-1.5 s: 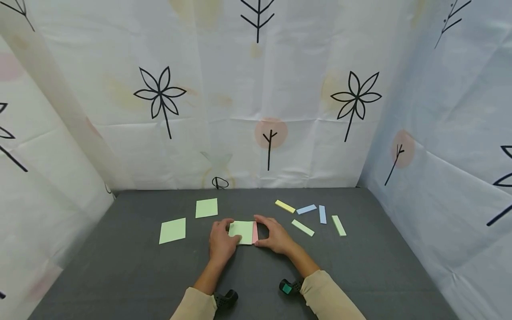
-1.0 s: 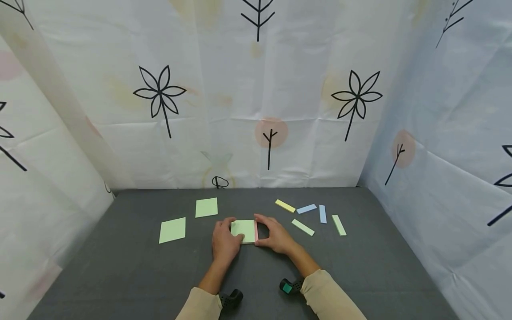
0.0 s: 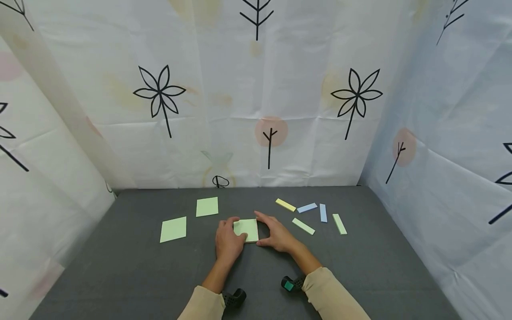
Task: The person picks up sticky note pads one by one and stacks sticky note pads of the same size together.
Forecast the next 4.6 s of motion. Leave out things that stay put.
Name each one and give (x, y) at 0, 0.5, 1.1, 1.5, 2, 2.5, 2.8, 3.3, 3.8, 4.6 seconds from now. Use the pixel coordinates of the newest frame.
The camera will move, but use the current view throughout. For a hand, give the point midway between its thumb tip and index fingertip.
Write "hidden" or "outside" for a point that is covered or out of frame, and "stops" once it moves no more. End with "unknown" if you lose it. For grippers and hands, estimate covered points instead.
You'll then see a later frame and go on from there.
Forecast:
light green square sticky note pad: (207, 206) (207, 206) (207, 206) (207, 206) (207, 206) (208, 205) (210, 209) (212, 214) stops

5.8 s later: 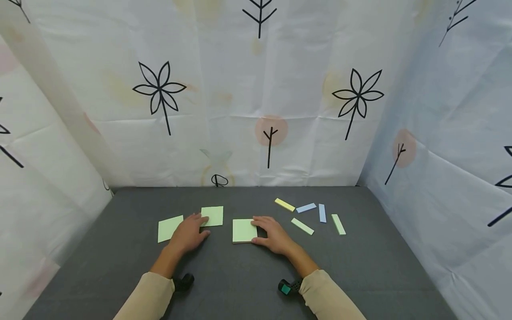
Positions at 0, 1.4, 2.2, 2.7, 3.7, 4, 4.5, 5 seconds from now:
light green square sticky note pad: (212, 216) (214, 215) (213, 215) (214, 216) (214, 212) (225, 222) (235, 229) (240, 230)
left hand: (205, 227) (205, 224) (205, 215) (203, 214) (202, 208) (213, 216) (225, 223) (233, 226)

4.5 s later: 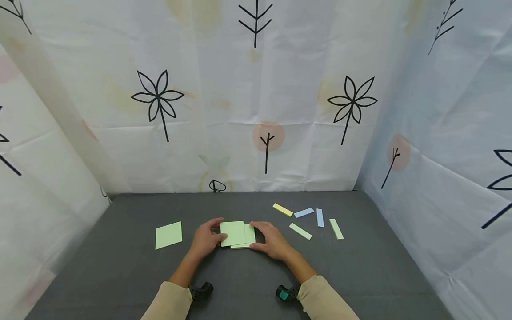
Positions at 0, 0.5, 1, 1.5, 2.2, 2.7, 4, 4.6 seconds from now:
light green square sticky note pad: (233, 234) (238, 235) (239, 234) stops
left hand: (222, 229) (231, 231) (232, 232) (233, 232) (236, 234) (236, 234) (225, 233) (188, 232)

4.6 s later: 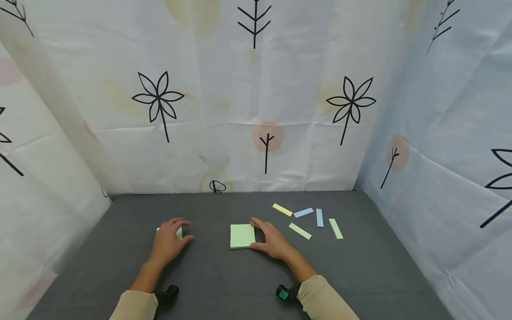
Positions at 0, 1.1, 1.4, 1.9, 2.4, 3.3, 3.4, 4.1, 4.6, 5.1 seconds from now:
left hand: (188, 232) (170, 238) (174, 238) (177, 243) (180, 244) (179, 245) (180, 244) (181, 241) (179, 239) (178, 236)

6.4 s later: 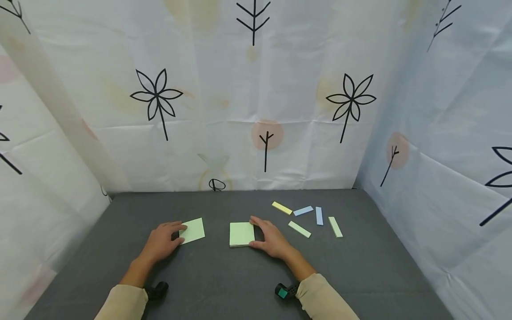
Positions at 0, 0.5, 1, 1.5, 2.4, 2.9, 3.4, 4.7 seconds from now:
light green square sticky note pad: (192, 230) (191, 232) (192, 228) (192, 227) (192, 227) (192, 228) (191, 227) (220, 230)
left hand: (181, 235) (181, 236) (186, 238) (188, 236) (185, 231) (182, 227) (181, 224) (206, 221)

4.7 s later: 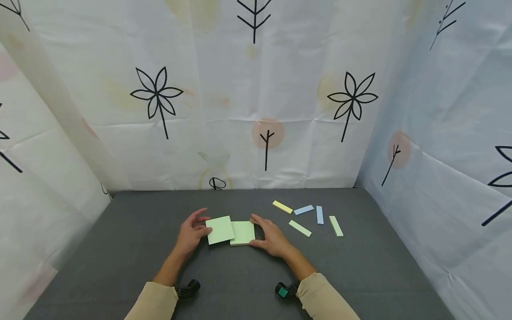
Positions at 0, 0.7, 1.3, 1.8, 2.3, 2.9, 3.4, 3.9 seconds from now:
light green square sticky note pad: (220, 229) (233, 232) (236, 233) (239, 233) stops
left hand: (207, 220) (223, 223) (228, 224) (229, 223) (232, 223) (233, 222) (232, 226) (233, 233)

